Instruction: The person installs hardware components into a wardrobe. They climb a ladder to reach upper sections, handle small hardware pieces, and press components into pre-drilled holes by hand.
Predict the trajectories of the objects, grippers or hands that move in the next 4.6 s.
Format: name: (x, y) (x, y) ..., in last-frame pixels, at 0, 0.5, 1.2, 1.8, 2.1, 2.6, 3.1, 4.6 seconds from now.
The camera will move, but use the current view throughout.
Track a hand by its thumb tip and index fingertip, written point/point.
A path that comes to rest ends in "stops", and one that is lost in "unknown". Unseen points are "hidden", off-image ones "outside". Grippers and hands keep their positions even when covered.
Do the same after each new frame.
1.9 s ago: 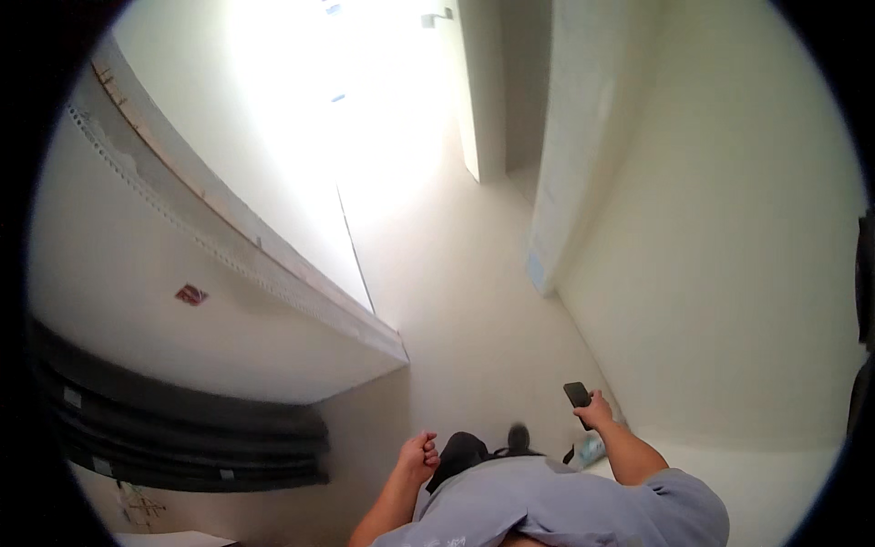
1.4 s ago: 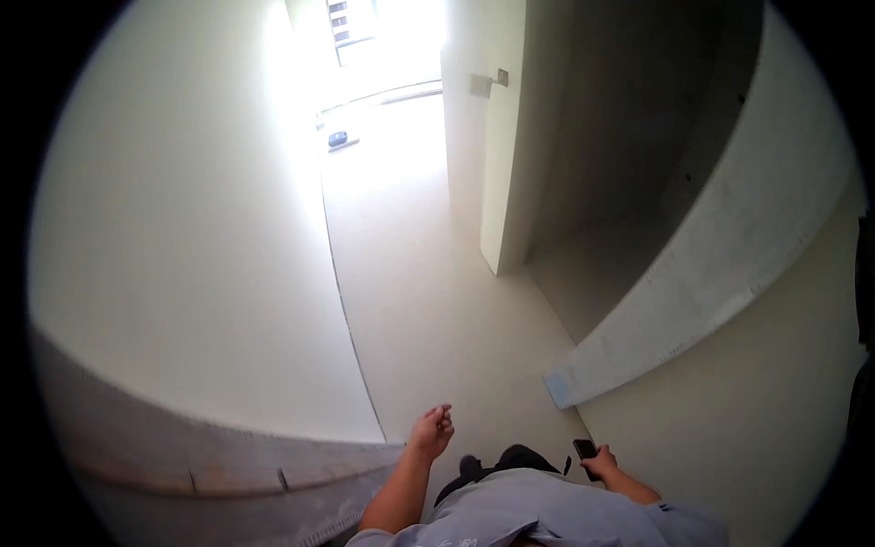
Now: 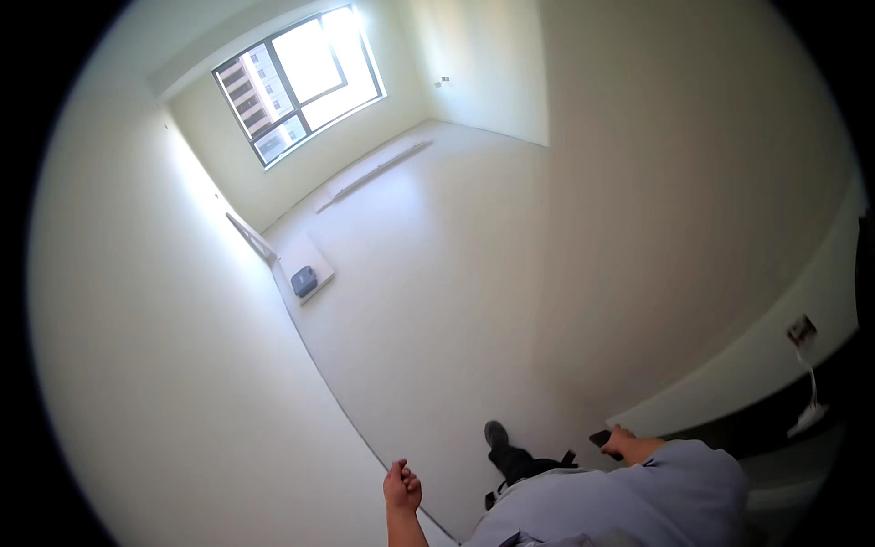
black smartphone: (604, 442) (461, 299) (510, 298) (587, 233) (584, 215) stops
left hand: (393, 463)/(403, 463) (361, 372)/(368, 370) (395, 216)/(401, 219) (432, 177)/(433, 183) (454, 152)/(455, 160) (505, 125)/(504, 128) (524, 115)/(521, 117) (586, 108)/(582, 109)
right hand: (599, 452)/(616, 429) (466, 314)/(476, 301) (500, 301)/(521, 308) (575, 238)/(590, 241) (567, 221)/(578, 224) (505, 129)/(509, 130) (522, 113)/(525, 115) (583, 106)/(586, 110)

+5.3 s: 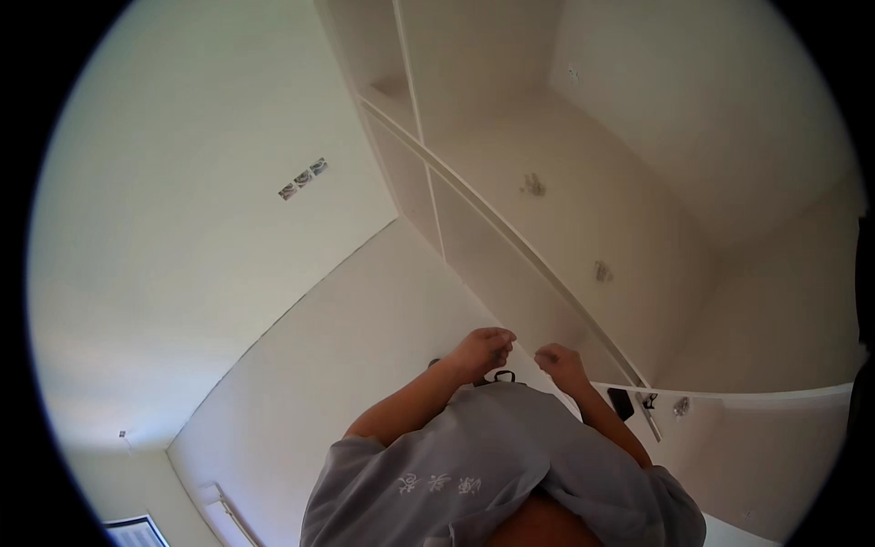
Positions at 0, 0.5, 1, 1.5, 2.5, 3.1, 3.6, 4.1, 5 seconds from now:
left hand: (507, 335)/(511, 341) (534, 249)/(537, 259) (573, 231)/(564, 229) (495, 329)/(504, 335) (508, 357)/(520, 354) (400, 325)/(412, 320) (329, 283)/(338, 280) (339, 278)/(345, 279) (352, 248)/(358, 249)
right hand: (538, 360)/(539, 356) (562, 443)/(561, 447) (540, 490)/(539, 496) (542, 363)/(543, 362) (511, 360)/(510, 355) (445, 324)/(447, 323) (391, 286)/(393, 286) (390, 255)/(394, 258) (400, 206)/(400, 206)

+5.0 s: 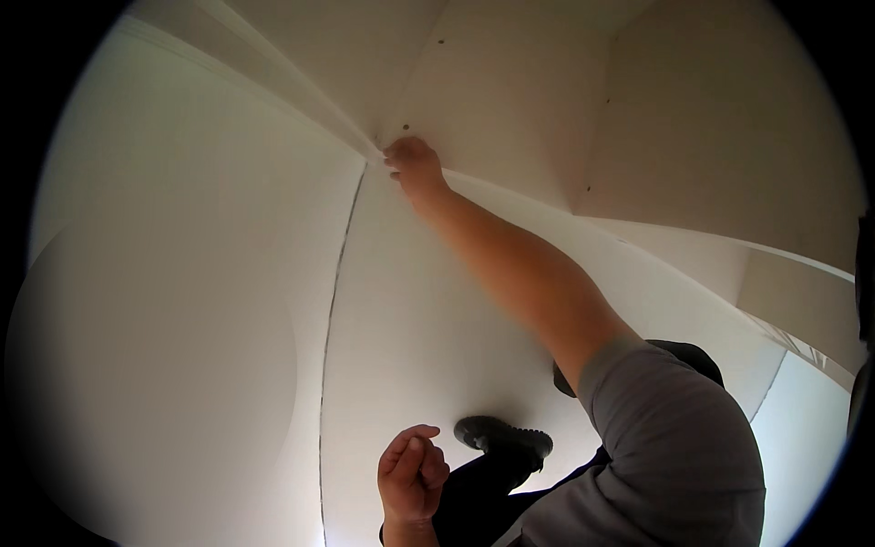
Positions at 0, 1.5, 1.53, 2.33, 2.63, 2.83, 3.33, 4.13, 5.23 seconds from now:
left hand: (417, 439)/(434, 431) (399, 412)/(418, 402) (399, 412)/(418, 402) (400, 405)/(418, 394) (402, 411)/(420, 402) (397, 425)/(412, 416) (401, 427)/(418, 419) (416, 403)/(432, 399) unknown
right hand: (391, 151)/(388, 151) (388, 124)/(383, 124) (387, 125)/(383, 125) (385, 136)/(377, 136) (382, 134)/(387, 127) (376, 151)/(381, 142) (374, 140)/(385, 132) (407, 162)/(419, 156) unknown

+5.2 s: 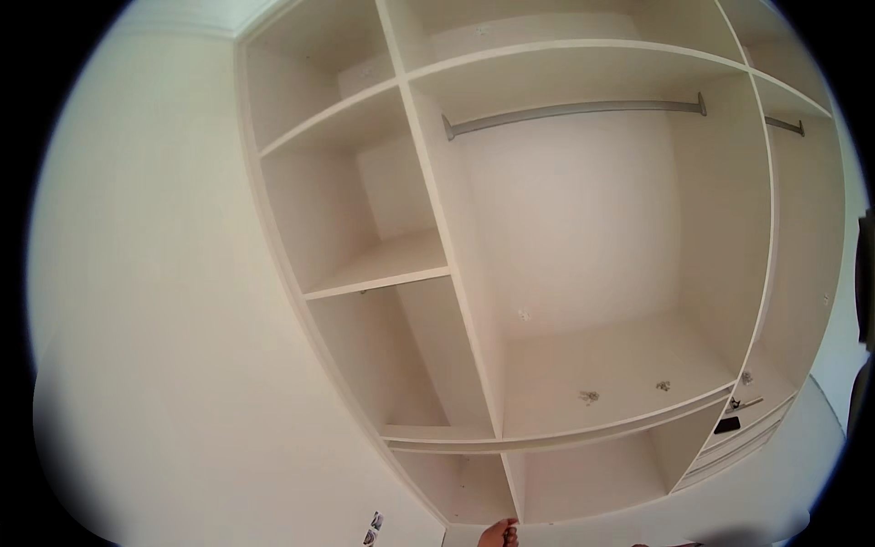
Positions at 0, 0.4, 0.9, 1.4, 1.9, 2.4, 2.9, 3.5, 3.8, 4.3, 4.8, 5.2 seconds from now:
left hand: (511, 522)/(520, 522) (506, 451)/(511, 453) (475, 343)/(481, 349) (534, 283)/(538, 289) (508, 63)/(498, 67) (526, 62)/(518, 60) (517, 49)/(515, 58) (594, 232)/(597, 238) (635, 443)/(639, 441) (502, 79)/(496, 84) (501, 70)/(492, 70) (501, 71)/(492, 75)

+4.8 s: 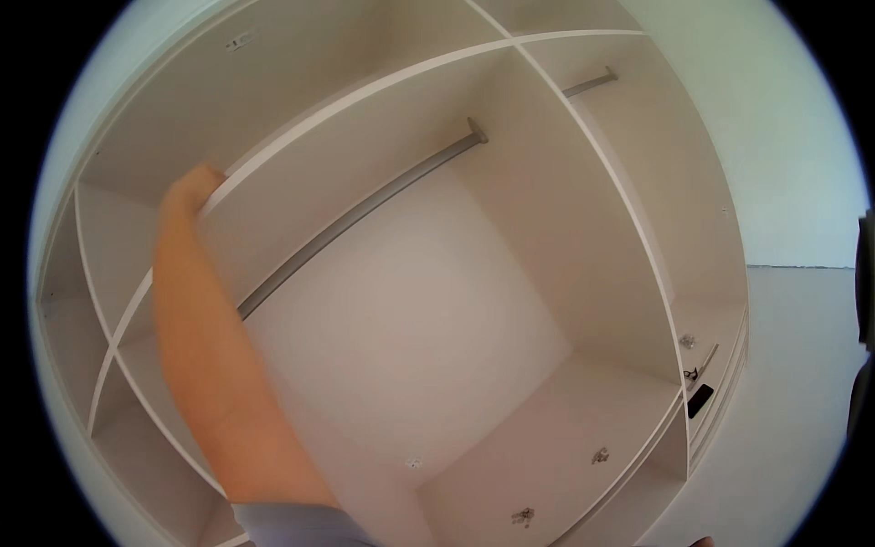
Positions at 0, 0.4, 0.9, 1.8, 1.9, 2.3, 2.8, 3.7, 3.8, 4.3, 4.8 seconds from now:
handful of silver cam fittings: hidden hidden hidden (652, 494) (644, 491) (583, 465) (602, 452) stops
left hand: (228, 185)/(222, 189) (231, 185)/(228, 196) (173, 163)/(172, 173) (641, 477)/(656, 471) (634, 473)/(648, 469) (566, 455)/(579, 455) (573, 454)/(578, 446) (606, 463)/(597, 462) (655, 447)/(645, 439) (730, 393)/(753, 381) (746, 383)/(766, 378)
right hand: outside (699, 546)/outside outside unknown

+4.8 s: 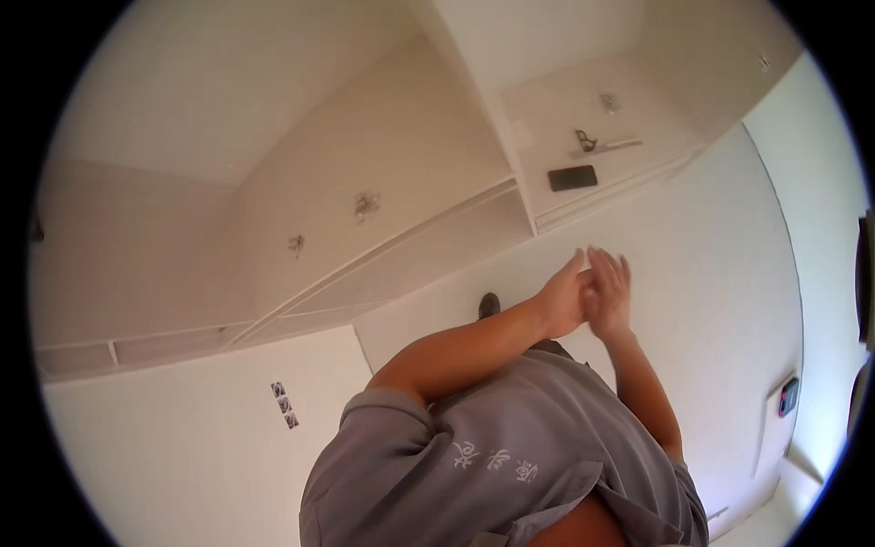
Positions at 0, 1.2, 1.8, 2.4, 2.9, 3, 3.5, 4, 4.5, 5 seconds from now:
bunch of metal screws: (295, 245) (295, 245) (323, 281) (355, 319) (377, 374) hidden hidden hidden hidden hidden
left hand: (581, 251)/(614, 271) (322, 289)/(330, 274) (323, 279)/(325, 268) (348, 306)/(356, 302) (374, 361)/(382, 357) (376, 368)/(383, 369) (414, 428)/(419, 425) (403, 465)/(409, 460) (394, 493)/(401, 491) (342, 357)/(345, 349)
right hand: (588, 284)/(590, 259) (305, 257)/(290, 239) (313, 298)/(305, 294) (344, 322)/(334, 316) (371, 379)/(368, 373) (383, 366)/(385, 360) (438, 374)/(444, 371) (425, 362)/(428, 360) (408, 411)/(414, 412) (345, 360)/(343, 355)

